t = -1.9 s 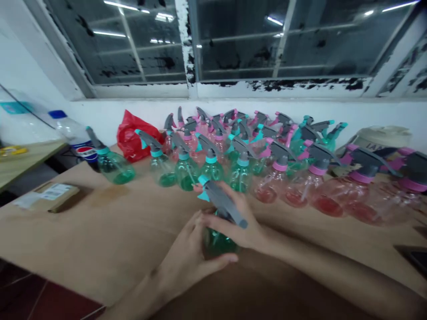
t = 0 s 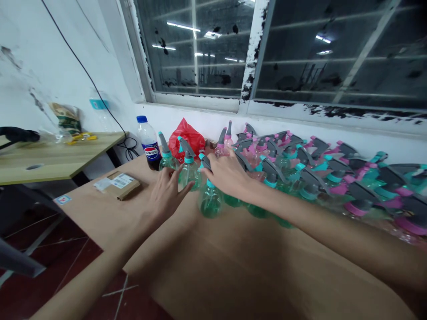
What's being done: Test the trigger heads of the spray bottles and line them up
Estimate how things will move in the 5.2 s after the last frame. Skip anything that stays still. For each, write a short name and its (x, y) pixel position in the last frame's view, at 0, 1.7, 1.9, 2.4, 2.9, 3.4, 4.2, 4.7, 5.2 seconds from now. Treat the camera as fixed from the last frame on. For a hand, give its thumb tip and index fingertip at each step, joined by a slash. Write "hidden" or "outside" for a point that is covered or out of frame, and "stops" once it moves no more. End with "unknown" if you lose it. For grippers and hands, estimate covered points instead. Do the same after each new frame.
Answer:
green spray bottle with grey trigger head: (189, 171) (253, 181) stops
green spray bottle with grey trigger head: (211, 193) (359, 270) (362, 270) (367, 273) (363, 271) (369, 272) (365, 270) stops
left hand: (193, 182)/(186, 167) (339, 305)/(324, 245) (338, 314)/(326, 246) (335, 318)/(330, 246) (332, 312)/(323, 251) (331, 310)/(323, 254) (332, 309)/(325, 254) (330, 310)/(320, 254) (329, 309)/(318, 254)
right hand: (203, 168)/(210, 163) (378, 256)/(357, 231) (377, 254)/(360, 231) (382, 246)/(371, 246) (376, 249)/(359, 236) (381, 251)/(365, 229) (377, 248)/(356, 226) (374, 248)/(354, 216) (374, 247)/(352, 214)

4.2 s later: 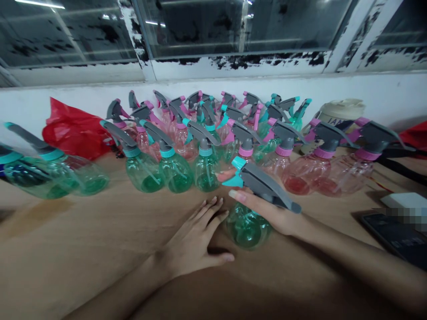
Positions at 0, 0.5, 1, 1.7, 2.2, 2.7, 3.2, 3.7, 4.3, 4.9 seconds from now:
right hand: (231, 196)/(223, 180) (231, 197)/(221, 170) (232, 196)/(220, 168) (236, 194)/(229, 191) (235, 193)/(226, 176) (233, 195)/(226, 177) (237, 193)/(228, 182) (236, 189)/(231, 184) (237, 189)/(231, 177) (236, 188)/(230, 178)

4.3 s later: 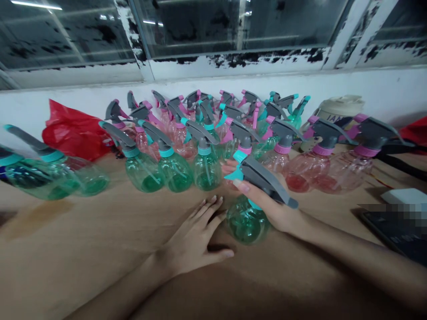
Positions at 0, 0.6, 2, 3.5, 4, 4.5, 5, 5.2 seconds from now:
green spray bottle with grey trigger head: (248, 209) (248, 209) (233, 222) (106, 182) (108, 170) stops
green spray bottle with grey trigger head: (141, 167) (141, 167) (141, 167) (141, 167) (137, 178) (154, 243) (217, 240) (239, 237)
left hand: (233, 255)/(228, 214) (233, 255)/(228, 214) (238, 267)/(225, 202) (108, 188)/(87, 177) (98, 188)/(69, 167) (152, 282)/(135, 224) (233, 286)/(215, 223) (263, 282)/(241, 218)
right hand: (235, 187)/(229, 175) (234, 186)/(229, 177) (217, 208)/(214, 183) (81, 141)/(127, 143) (87, 145)/(119, 146) (27, 249)/(108, 230) outside/(203, 216) (224, 258)/(218, 190)

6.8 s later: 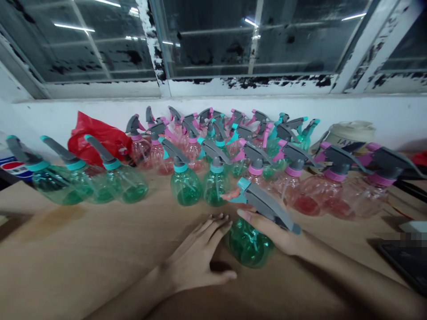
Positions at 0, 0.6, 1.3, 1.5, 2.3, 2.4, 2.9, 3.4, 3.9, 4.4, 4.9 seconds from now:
green spray bottle with grey trigger head: (251, 233) (253, 233) (254, 233) (254, 234) (254, 248) stops
left hand: (235, 279)/(234, 225) (232, 273)/(235, 222) (231, 275)/(235, 221) (232, 277)/(235, 223) (235, 280)/(235, 223) (236, 283)/(236, 223) (237, 289)/(236, 226) (235, 300)/(237, 225) (234, 299)/(236, 226) (236, 299)/(236, 229) (233, 288)/(236, 232)
right hand: (240, 214)/(228, 199) (241, 214)/(230, 201) (242, 214)/(231, 203) (242, 209)/(238, 210) (242, 231)/(228, 213) (242, 230)/(228, 211) (242, 231)/(228, 208) (245, 230)/(243, 235) (245, 231)/(228, 210) (243, 230)/(229, 209) (241, 232)/(229, 208)

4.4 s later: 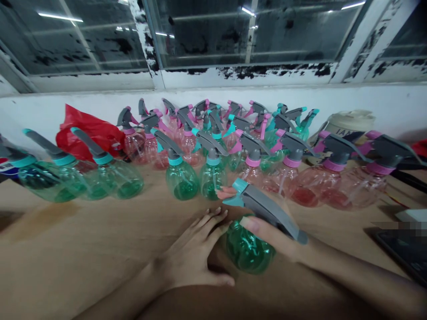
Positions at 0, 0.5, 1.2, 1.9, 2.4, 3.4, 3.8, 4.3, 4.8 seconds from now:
green spray bottle with grey trigger head: (251, 237) (251, 238) (250, 238) (253, 222) stops
left hand: (233, 290)/(233, 222) (230, 279)/(233, 225) (227, 272)/(230, 223) (227, 268)/(230, 223) (226, 266)/(230, 223) stops
right hand: (239, 221)/(224, 201) (237, 223)/(224, 200) (237, 221)/(223, 201) (241, 198)/(234, 190) (241, 199)/(231, 187) (240, 205)/(228, 194) (240, 199)/(238, 204) (242, 203)/(230, 186) (243, 202)/(230, 186)

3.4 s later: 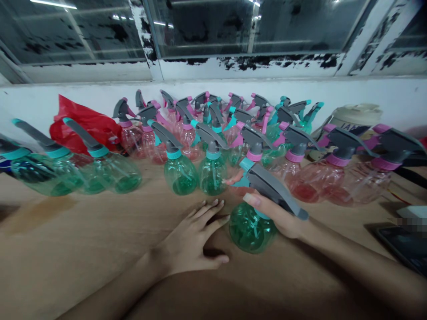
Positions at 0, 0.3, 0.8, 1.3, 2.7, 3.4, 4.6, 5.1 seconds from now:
green spray bottle with grey trigger head: (254, 218) (255, 218) (254, 216) (254, 217) (255, 218) (248, 235) (130, 251) (133, 192)
left hand: (225, 260)/(230, 218) (225, 259)/(230, 218) (225, 259)/(230, 218) (225, 258)/(230, 219) (230, 259)/(232, 213) (240, 259)/(233, 218) (140, 277)/(134, 232) (144, 202)/(126, 177)
right hand: (241, 199)/(227, 189) (240, 194)/(239, 198) (242, 198)/(230, 180) (243, 196)/(230, 180) (244, 198)/(234, 183) (238, 207)/(226, 194) (141, 267)/(151, 233) (150, 144)/(165, 129)

